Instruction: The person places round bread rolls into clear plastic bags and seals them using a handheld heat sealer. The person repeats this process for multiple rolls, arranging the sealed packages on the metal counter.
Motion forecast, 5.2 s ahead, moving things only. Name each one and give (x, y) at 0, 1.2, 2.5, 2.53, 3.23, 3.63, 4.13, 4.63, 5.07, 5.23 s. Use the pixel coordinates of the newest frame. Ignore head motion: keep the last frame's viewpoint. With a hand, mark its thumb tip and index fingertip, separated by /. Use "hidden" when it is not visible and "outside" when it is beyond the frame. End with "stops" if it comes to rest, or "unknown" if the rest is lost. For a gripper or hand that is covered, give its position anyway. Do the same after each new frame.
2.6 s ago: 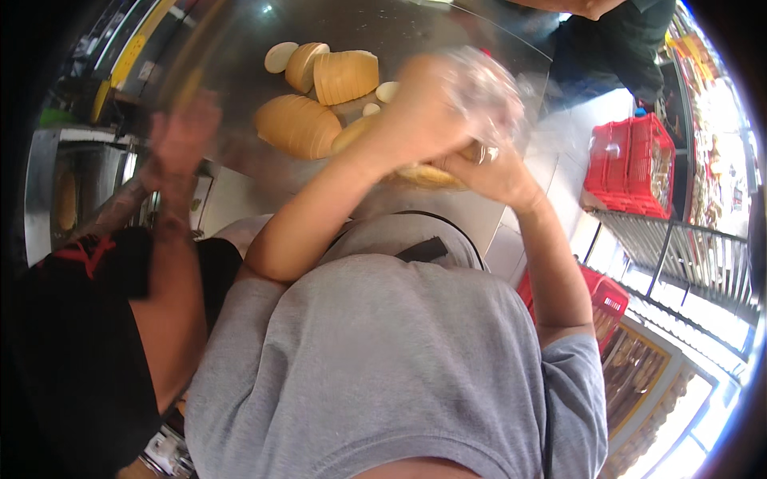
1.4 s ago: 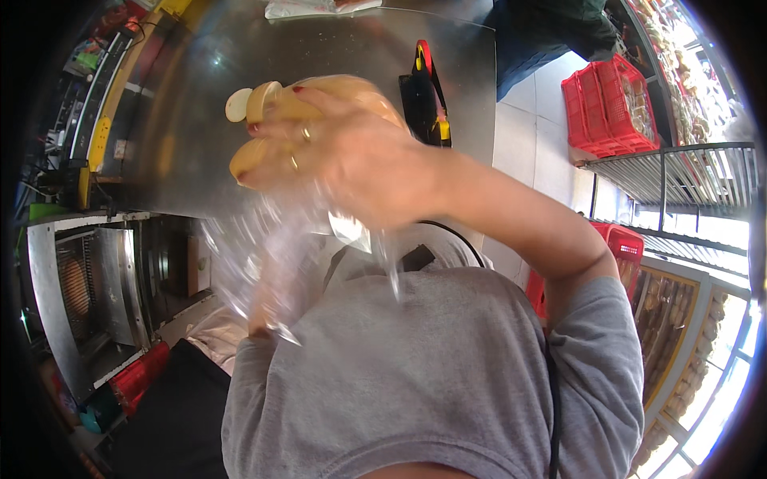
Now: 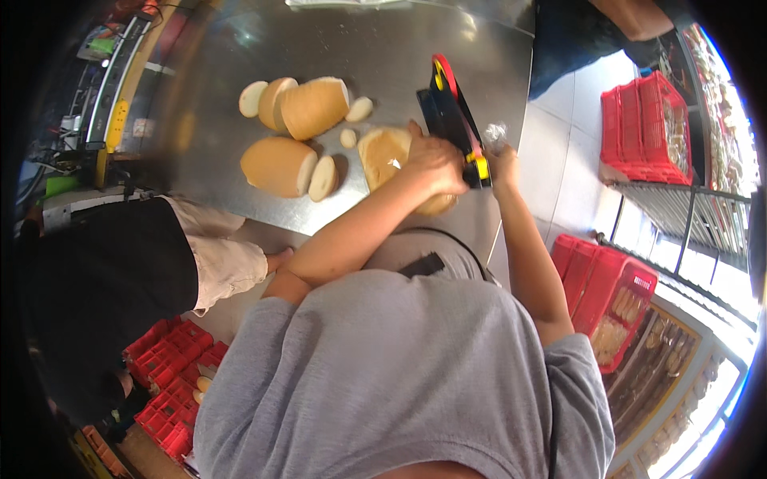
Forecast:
sliced bread loaf in clear bag: (393, 162) (413, 7) (405, 15) stops
black and red bag sealer: (453, 122) (440, 116) (443, 134) stops
clear plastic bag: hidden hidden outside outside (243, 249) (293, 235) (384, 275) (380, 268) (330, 288) (338, 269)
left hand: (460, 189)/(446, 172) outside outside outside (222, 214)/(206, 208) (269, 160)/(260, 179) (379, 240)/(373, 243) (387, 228)/(391, 241) (332, 255)/(336, 259) (315, 241)/(320, 238)
right hand: (476, 143)/(490, 144) (456, 150)/(440, 106) (450, 118)/(472, 69) (456, 97)/(483, 51) (237, 202)/(230, 202) (277, 163)/(286, 190) (388, 231)/(393, 223) (392, 213)/(399, 213) (388, 220)/(394, 223) (384, 205)/(386, 209)

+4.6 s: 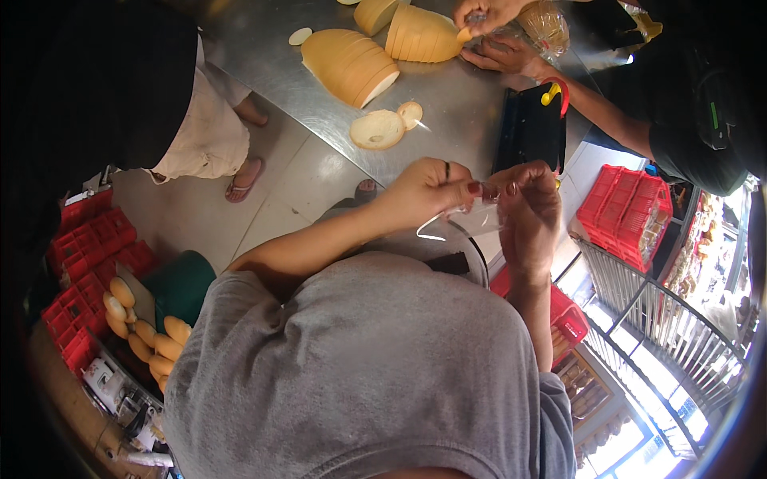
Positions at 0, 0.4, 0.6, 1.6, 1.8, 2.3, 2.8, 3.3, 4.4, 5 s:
clear plastic bag: (465, 224) (435, 225) (472, 211) (492, 123) stops
round bread slice: (376, 129) (376, 129) (376, 129) (380, 106) (383, 92) hidden hidden hidden hidden hidden
small bread end piece: (410, 115) (410, 115) (410, 115) (410, 115) (401, 113) (391, 94) hidden hidden hidden hidden
left hand: (476, 188)/(469, 202) (441, 189)/(433, 194) (445, 165)/(442, 165) (372, 133)/(373, 113) (378, 113)/(377, 95) (368, 101)/(369, 89) (299, 41)/(294, 37) (300, 38)/(306, 35) (307, 33)/(310, 34) (308, 33)/(310, 35)
right hand: (501, 179)/(509, 183) (527, 187)/(516, 191) (525, 172)/(517, 175) (426, 137)/(439, 126) (396, 123)/(410, 117) (381, 109)/(400, 103) (372, 112)/(397, 98) (359, 111)/(399, 85) (360, 110)/(400, 63) (367, 108)/(400, 85)

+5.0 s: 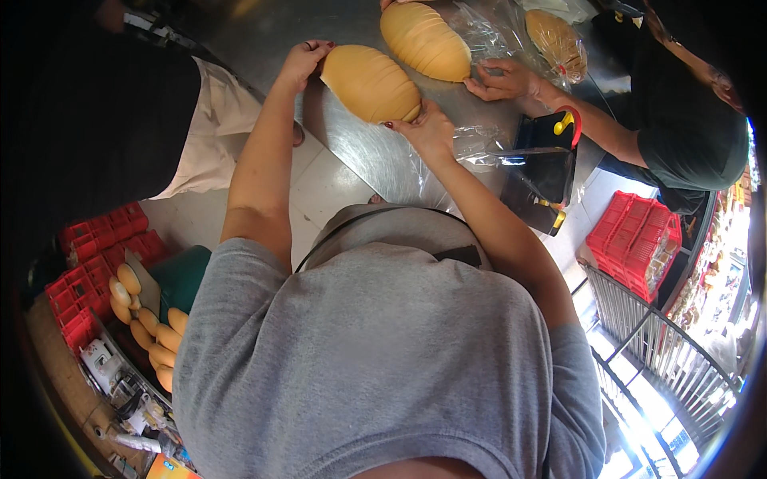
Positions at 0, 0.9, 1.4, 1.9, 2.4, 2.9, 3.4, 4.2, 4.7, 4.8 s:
sliced bread loaf: (370, 84) (427, 118) (463, 151) (470, 142) (450, 148) (444, 157) (448, 154) (479, 163) (421, 154) (398, 157)
clear plastic bag: (494, 156) (494, 156) (531, 235) (438, 362) (374, 200) (354, 180) (396, 178) (434, 162) (414, 159) (411, 160)
left hand: (330, 44)/(332, 46) (426, 87)/(413, 67) (466, 150)/(463, 119) (471, 145)/(468, 97) (457, 162)/(439, 92) (274, 102)/(373, 113) (372, 145)/(375, 133) (425, 125)/(435, 126) (444, 150)/(463, 147) (455, 149)/(477, 147)
right hand: (383, 126)/(418, 105) (417, 167)/(447, 146) (488, 268)/(500, 256) (522, 198)/(510, 173) (445, 130)/(446, 118) (452, 133)/(446, 123) (465, 133)/(459, 126) (527, 163)/(524, 158) (504, 143)/(502, 138) (524, 128)/(521, 121)

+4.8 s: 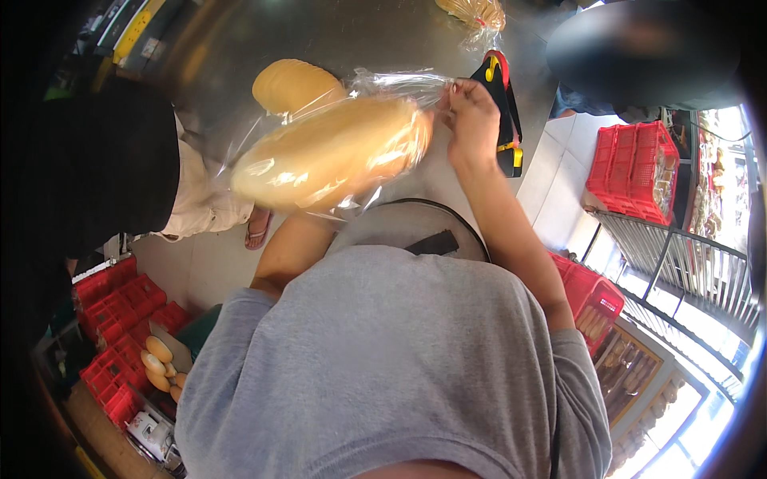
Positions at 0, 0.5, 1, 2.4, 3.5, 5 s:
black and red bag sealer: (500, 110) (500, 110) (500, 110) (500, 110) (500, 110) (466, 112)
sliced bread loaf: (332, 153) (365, 198) (451, 138) (335, 100) (420, 126) (386, 128)
clear plastic bag: (336, 150) (343, 165) (435, 135) (373, 61) (445, 90) (396, 131)
left hand: (382, 127)/(403, 119) (195, 116)/(223, 120) (408, 100)/(395, 67) (335, 112)/(313, 43) (432, 150)/(436, 95) (441, 121)/(437, 118)
right hand: (450, 86)/(445, 81) (410, 106)/(396, 92) (195, 84)/(171, 49) outside (435, 86)/(427, 112) (467, 114)/(480, 98)

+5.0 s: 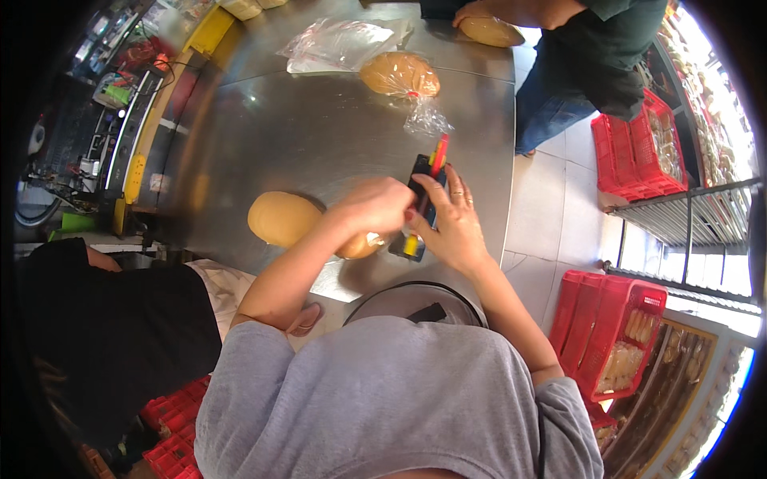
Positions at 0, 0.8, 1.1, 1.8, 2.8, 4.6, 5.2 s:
black and red bag sealer: (421, 204) (433, 180) (435, 183) (442, 193) stops
sliced bread loaf: (360, 239) (286, 82) (286, 82) (286, 82) (286, 82) hidden hidden
clear plastic bag: (369, 239) (272, 88) (272, 88) (272, 88) (272, 88) hidden hidden
sliced bread loaf: (284, 219) (284, 219) (284, 219) (284, 219) (284, 219) (284, 219) (315, 218)
clear plastic bag: hidden hidden (341, 47) (363, 36) (402, 251) (428, 232) (411, 247)
left hand: (402, 219)/(400, 216) (340, 70)/(340, 61) (361, 57)/(354, 56) (346, 40)/(344, 35) (373, 216)/(365, 194) (240, 213)/(247, 213) (279, 193)/(283, 201)
right hand: (419, 208)/(428, 185) (445, 213)/(435, 203) (450, 220)/(439, 213) (436, 192)/(437, 151) (400, 195)/(390, 195) (394, 244)/(390, 223) (345, 246)/(360, 240)

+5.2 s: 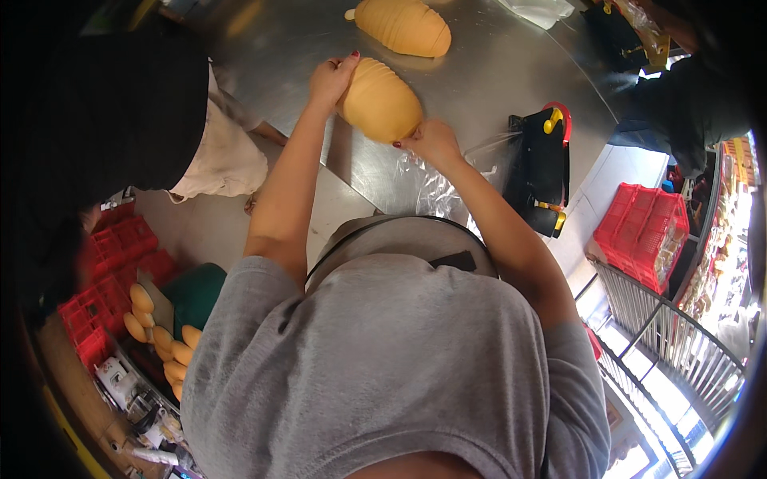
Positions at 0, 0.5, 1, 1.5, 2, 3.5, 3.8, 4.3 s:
sliced bread loaf: (380, 101) (438, 120) (442, 128) (420, 133) (429, 148) (424, 216) (495, 198) (504, 216)
clear plastic bag: (461, 186) (472, 201) (426, 274) (384, 144) (387, 168) (427, 190) (462, 150) (471, 181)
left hand: (356, 54)/(348, 65) (455, 121)/(448, 80) (446, 126)/(418, 60) (432, 148)/(400, 69) (323, 85)/(373, 62) (474, 148)/(486, 144) (424, 103)/(443, 128) (473, 140)/(468, 105)
right hand: (396, 146)/(412, 149) (430, 184)/(444, 183) (448, 158)/(426, 124) (424, 114)/(420, 102) (438, 117)/(431, 106) (513, 105)/(514, 107) (527, 122)/(526, 98) (466, 133)/(438, 69)

